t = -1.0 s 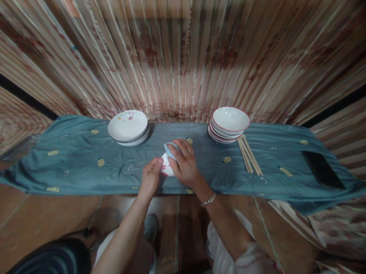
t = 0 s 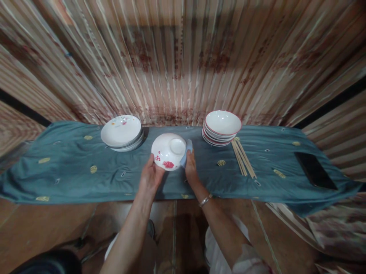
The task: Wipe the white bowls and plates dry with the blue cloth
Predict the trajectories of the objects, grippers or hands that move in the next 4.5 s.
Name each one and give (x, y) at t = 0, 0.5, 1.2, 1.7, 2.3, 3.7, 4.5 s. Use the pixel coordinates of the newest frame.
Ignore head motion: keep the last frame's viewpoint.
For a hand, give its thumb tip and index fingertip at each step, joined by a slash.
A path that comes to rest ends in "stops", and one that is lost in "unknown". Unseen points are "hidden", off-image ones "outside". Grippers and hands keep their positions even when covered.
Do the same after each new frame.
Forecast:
white bowl with red flowers: (169, 151) (171, 151) (176, 153) (183, 156) (175, 155) (172, 157) (170, 159)
light blue cloth: (188, 152) (181, 156) (176, 157) (193, 151) (192, 155) (183, 155) (184, 159)
left hand: (154, 155)/(157, 147) (158, 152)/(164, 144) (171, 154)/(169, 157) (176, 157)/(174, 162) (161, 155)/(164, 150) (161, 157)/(164, 150) (159, 159)/(163, 153)
right hand: (189, 150)/(187, 143) (174, 166)/(184, 151) (174, 165)/(172, 151) (193, 149)/(189, 142) (193, 149)/(188, 146) (183, 163)/(185, 149) (184, 165)/(182, 153)

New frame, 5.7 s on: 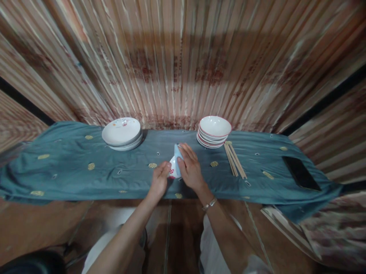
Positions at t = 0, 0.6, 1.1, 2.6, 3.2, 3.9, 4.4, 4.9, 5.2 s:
white bowl with red flowers: (177, 163) (181, 159) (178, 156) (175, 161) (167, 163) (167, 168) (170, 169) (178, 171) (178, 169)
light blue cloth: (178, 159) (197, 155) (186, 172) hidden hidden (173, 161) (170, 168) (170, 170) (174, 161)
left hand: (175, 161)/(171, 171) (168, 156)/(168, 159) (168, 153)/(169, 155) (176, 172)/(182, 171) (166, 177)/(172, 176) (166, 184)/(160, 164) (159, 175)/(160, 171) (168, 177)/(167, 165) (169, 176)/(167, 164)
right hand: (179, 159)/(175, 147) (195, 146)/(187, 146) (181, 156)/(176, 151) unknown

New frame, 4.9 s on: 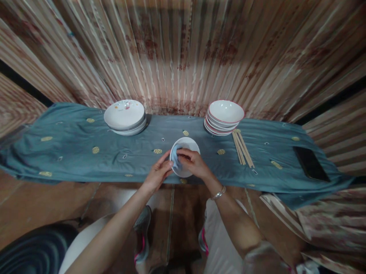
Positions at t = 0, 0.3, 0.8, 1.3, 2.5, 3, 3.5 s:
white bowl with red flowers: (185, 157) (185, 156) (185, 158) (186, 157) (179, 145) (186, 151) (188, 150)
light blue cloth: (176, 156) (180, 147) (181, 137) (190, 149) (184, 151) (183, 145) (177, 147)
left hand: (175, 163)/(173, 151) (177, 162)/(173, 150) (179, 165)/(173, 152) (179, 166)/(172, 157) (177, 160)/(173, 151) (184, 165)/(179, 157) (183, 162)/(179, 155)
right hand: (178, 158)/(172, 155) (182, 152)/(177, 144) (182, 143)/(178, 136) (194, 145)/(194, 143) (188, 149)/(192, 142) (187, 144)/(189, 137) (179, 148)/(172, 144)

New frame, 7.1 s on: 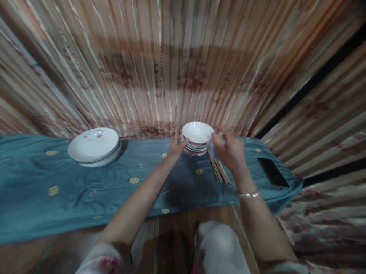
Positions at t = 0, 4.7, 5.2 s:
light blue cloth: (215, 148) (97, 188) (98, 188)
small white floral plate: (93, 145) (80, 161) (76, 164)
stack of white floral plates: (97, 158) (87, 170) (87, 167)
left hand: (187, 140)/(179, 133) (82, 176)/(59, 166) (75, 178)/(53, 170)
right hand: (211, 136)/(213, 129) (102, 172)/(119, 158) (104, 172)/(119, 157)

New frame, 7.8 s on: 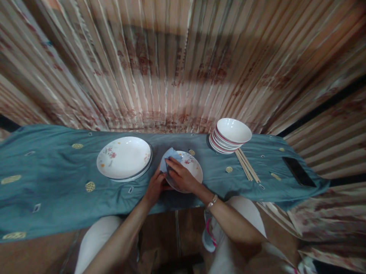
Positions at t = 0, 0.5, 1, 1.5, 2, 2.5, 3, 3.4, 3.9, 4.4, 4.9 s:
light blue cloth: (169, 159) (172, 177) (183, 183) (192, 168) (192, 160) (185, 156) (175, 157) (169, 160) (167, 171) (175, 185) (185, 186)
right hand: (170, 171)/(164, 160) (171, 180)/(164, 180) (182, 186)/(183, 192) (190, 175)/(192, 178) (191, 165)/(190, 168) (184, 161)/(180, 155) (174, 164)/(169, 154) (169, 168)/(163, 161) (169, 173)/(163, 175) (172, 182)/(173, 191) (183, 186)/(187, 194)

